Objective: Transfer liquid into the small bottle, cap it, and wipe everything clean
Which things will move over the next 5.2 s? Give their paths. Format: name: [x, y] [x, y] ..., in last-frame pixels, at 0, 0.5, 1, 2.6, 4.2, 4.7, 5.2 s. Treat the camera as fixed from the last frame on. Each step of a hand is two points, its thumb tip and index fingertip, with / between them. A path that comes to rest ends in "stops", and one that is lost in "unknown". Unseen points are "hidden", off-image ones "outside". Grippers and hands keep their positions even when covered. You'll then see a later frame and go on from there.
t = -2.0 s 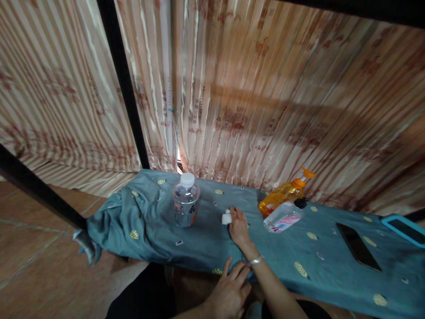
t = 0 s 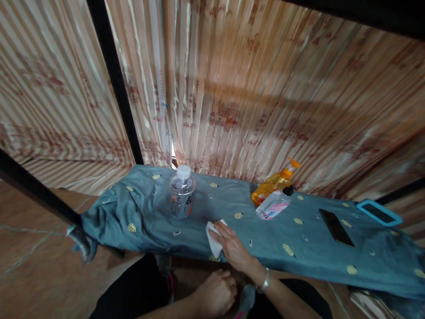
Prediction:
white wiping cloth: [216, 237] [224, 227] [238, 215] stops
black smartphone: [336, 227] [336, 227] [336, 227] hidden [228, 204] [231, 207] [224, 207]
right hand: [218, 243]/[211, 231] [218, 234]/[219, 222] [234, 217]/[238, 209] unknown

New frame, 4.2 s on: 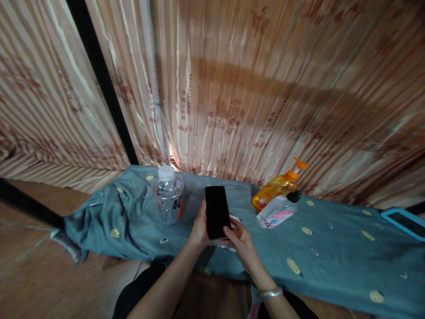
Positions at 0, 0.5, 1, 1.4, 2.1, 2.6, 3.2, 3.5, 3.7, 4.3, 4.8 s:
black smartphone: [217, 213] [223, 213] [214, 213] [212, 213] [216, 215] [218, 216] [220, 217] [222, 217] [222, 217] [230, 223] [240, 227]
left hand: [207, 198]/[218, 205] [208, 203]/[219, 217] [201, 203]/[212, 211] [200, 204]/[211, 212] [202, 203]/[214, 211] [203, 203]/[214, 209] [204, 203]/[218, 210] [206, 204]/[218, 210] [206, 204]/[218, 210] [212, 209]/[221, 214] [220, 214]/[231, 219]
right hand: [223, 226]/[222, 218] [217, 243]/[215, 240] [215, 238]/[210, 240] [209, 240]/[207, 239] [212, 240]/[209, 239] [220, 233]/[215, 233] [221, 232]/[215, 235] [220, 231]/[215, 235] [220, 231]/[215, 236] [234, 222]/[229, 220] [241, 214]/[234, 213]

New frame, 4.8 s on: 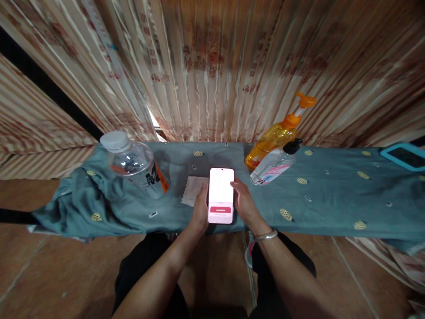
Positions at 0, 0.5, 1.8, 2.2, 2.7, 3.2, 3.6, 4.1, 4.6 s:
black smartphone: [221, 195] [221, 195] [212, 188] [211, 188] [211, 189] [207, 186] [206, 185] [204, 186] [199, 182]
left hand: [206, 181]/[220, 184] [206, 183]/[218, 184] [195, 175]/[209, 180] [194, 175]/[209, 180] [194, 175]/[209, 180] [189, 174]/[204, 178] [187, 174]/[204, 177] [185, 174]/[201, 176] [179, 171]/[195, 172]
right hand: [229, 177]/[223, 178] [229, 176]/[223, 176] [217, 190]/[212, 188] [218, 192]/[213, 189] [216, 193]/[212, 188] [212, 196]/[208, 191] [211, 199]/[206, 199] [211, 200]/[205, 200] [208, 200]/[203, 201]

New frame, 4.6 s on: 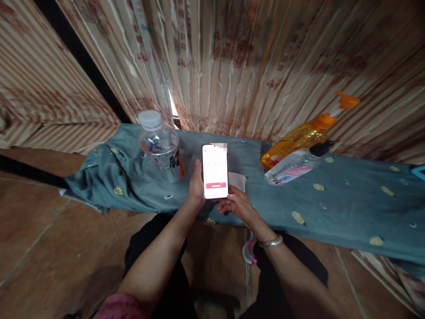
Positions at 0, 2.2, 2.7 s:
black smartphone: [215, 171] [224, 178] [225, 176]
right hand: [223, 190]/[216, 190] [230, 176]/[225, 176] [222, 178]/[222, 174]

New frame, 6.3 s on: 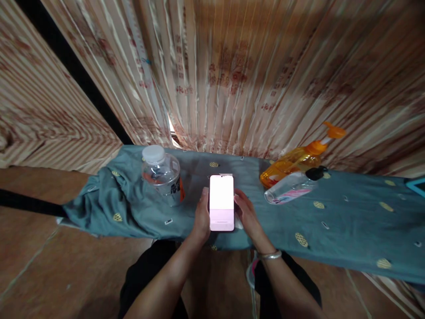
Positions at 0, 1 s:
black smartphone: [222, 203] [229, 209]
left hand: [206, 187]/[218, 192] [215, 193]/[227, 197]

